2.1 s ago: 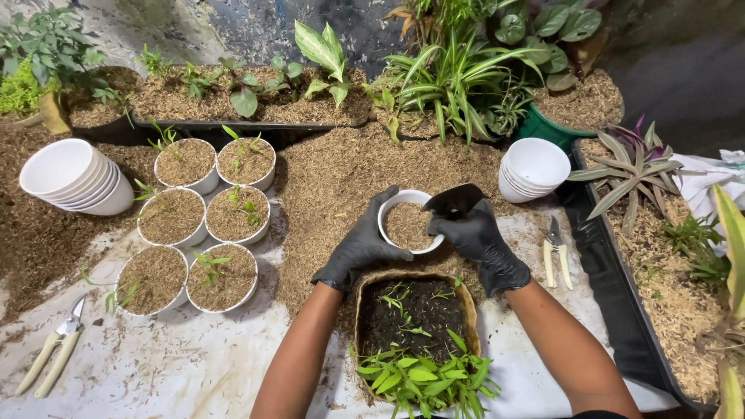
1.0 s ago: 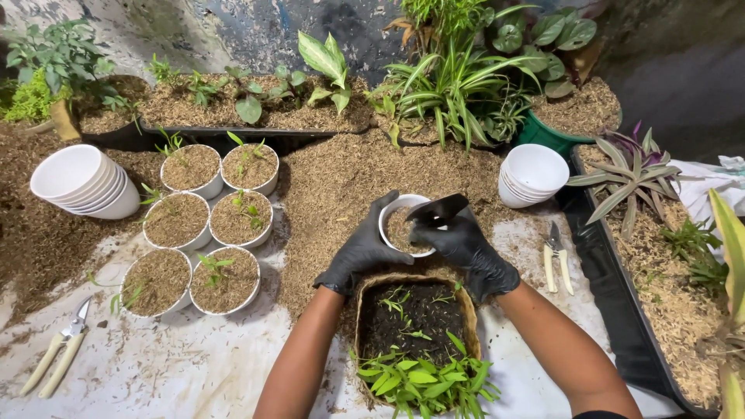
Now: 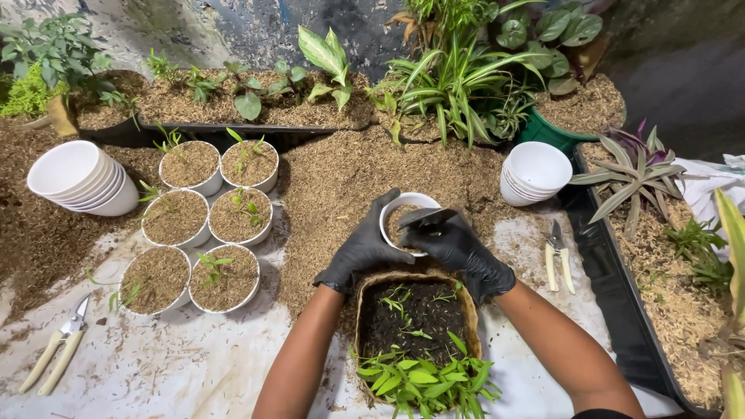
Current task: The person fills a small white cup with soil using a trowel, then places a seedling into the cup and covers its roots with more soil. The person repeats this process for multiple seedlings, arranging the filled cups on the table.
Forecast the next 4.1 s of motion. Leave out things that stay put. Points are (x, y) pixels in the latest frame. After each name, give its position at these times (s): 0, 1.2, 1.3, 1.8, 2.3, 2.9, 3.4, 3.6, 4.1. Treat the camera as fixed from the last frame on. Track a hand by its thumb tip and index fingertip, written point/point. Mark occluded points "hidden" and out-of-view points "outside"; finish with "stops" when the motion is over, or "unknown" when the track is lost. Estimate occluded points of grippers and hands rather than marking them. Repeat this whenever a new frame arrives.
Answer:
black hand trowel: (428, 221) (437, 215) (441, 217) (458, 209) (456, 182) (530, 248) (515, 250) (509, 240) (514, 237)
right hand: (397, 241)/(401, 230) (408, 238)/(412, 222) (411, 237)/(414, 224) (428, 225)/(430, 206) (428, 197)/(431, 188) (533, 269)/(543, 264) (532, 270)/(531, 263) (530, 262)/(526, 249) (526, 240)/(540, 242)

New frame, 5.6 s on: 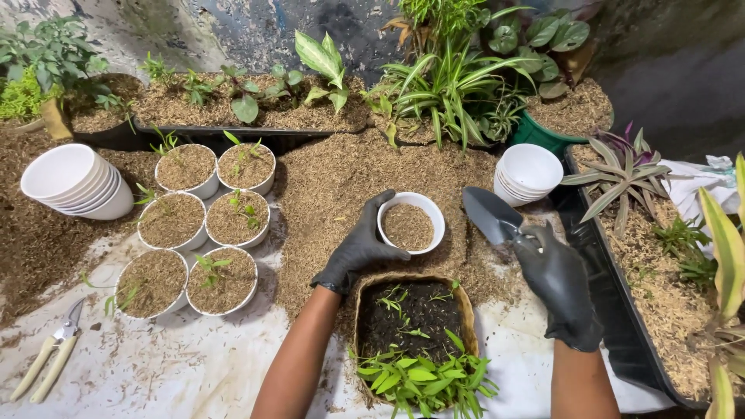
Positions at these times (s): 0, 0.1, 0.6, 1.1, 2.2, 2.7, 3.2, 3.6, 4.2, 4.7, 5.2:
black hand trowel: (497, 220) (517, 230) (513, 250) (497, 252) (522, 232) (513, 251) (497, 252) (506, 237) (513, 225) (514, 257) (494, 251)
right hand: (511, 245)/(517, 238) (529, 247)/(534, 245) (534, 266)/(532, 254) (500, 268)/(503, 259) (534, 246)/(538, 242) (534, 269)/(534, 259) (505, 269)/(507, 260) (522, 262)/(521, 252) (528, 242)/(533, 236) (535, 272)/(535, 264) (500, 266)/(503, 259)

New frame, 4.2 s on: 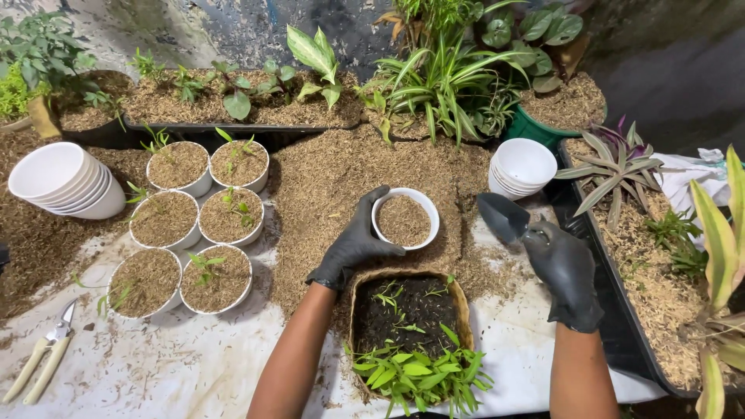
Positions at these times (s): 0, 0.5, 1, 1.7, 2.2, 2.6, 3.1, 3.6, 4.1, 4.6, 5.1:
black hand trowel: (506, 220) (508, 251) (488, 246) (450, 206) (491, 162) (448, 179) (435, 169) (411, 189) (401, 189) (411, 173) (419, 162)
right hand: (521, 237)/(527, 231) (529, 266)/(529, 258) (494, 261)/(497, 254) (484, 230)/(485, 214) (433, 202)/(444, 182) (412, 201)/(419, 190) (394, 201)/(404, 184) (386, 220)/(387, 205) (379, 217)/(379, 203) (382, 199)/(388, 188) (396, 184)/(401, 174)

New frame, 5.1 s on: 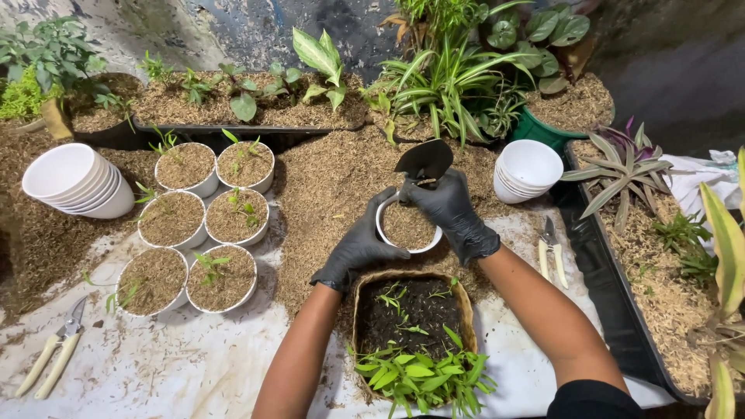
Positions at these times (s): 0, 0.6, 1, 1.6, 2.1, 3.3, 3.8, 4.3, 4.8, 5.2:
black hand trowel: (424, 164) (402, 193) (422, 212) (458, 204) (458, 198) (433, 210) (458, 203) (457, 186) (449, 180) (468, 157)
right hand: (400, 186)/(406, 176) (382, 221)/(384, 206) (398, 227)/(401, 215) (426, 220)/(430, 206) (418, 218)/(426, 201) (407, 231)/(412, 214) (428, 220)/(431, 206) (427, 204)/(429, 189) (414, 199)/(421, 182) (459, 191)/(464, 182)

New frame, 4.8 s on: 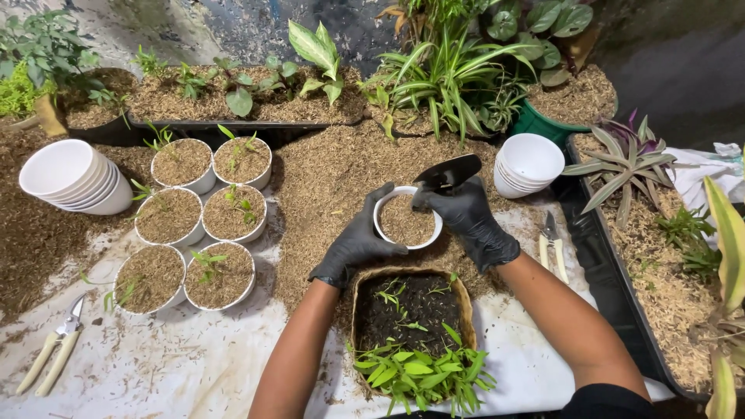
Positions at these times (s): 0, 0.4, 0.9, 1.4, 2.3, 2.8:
black hand trowel: (448, 176) (467, 152) (519, 234) (525, 256) (508, 238) (458, 206)
right hand: (412, 195)/(420, 178) (458, 187)/(463, 177) (527, 246)/(530, 245) (553, 264)/(543, 262) (524, 254)/(519, 245) (486, 233)/(484, 219)

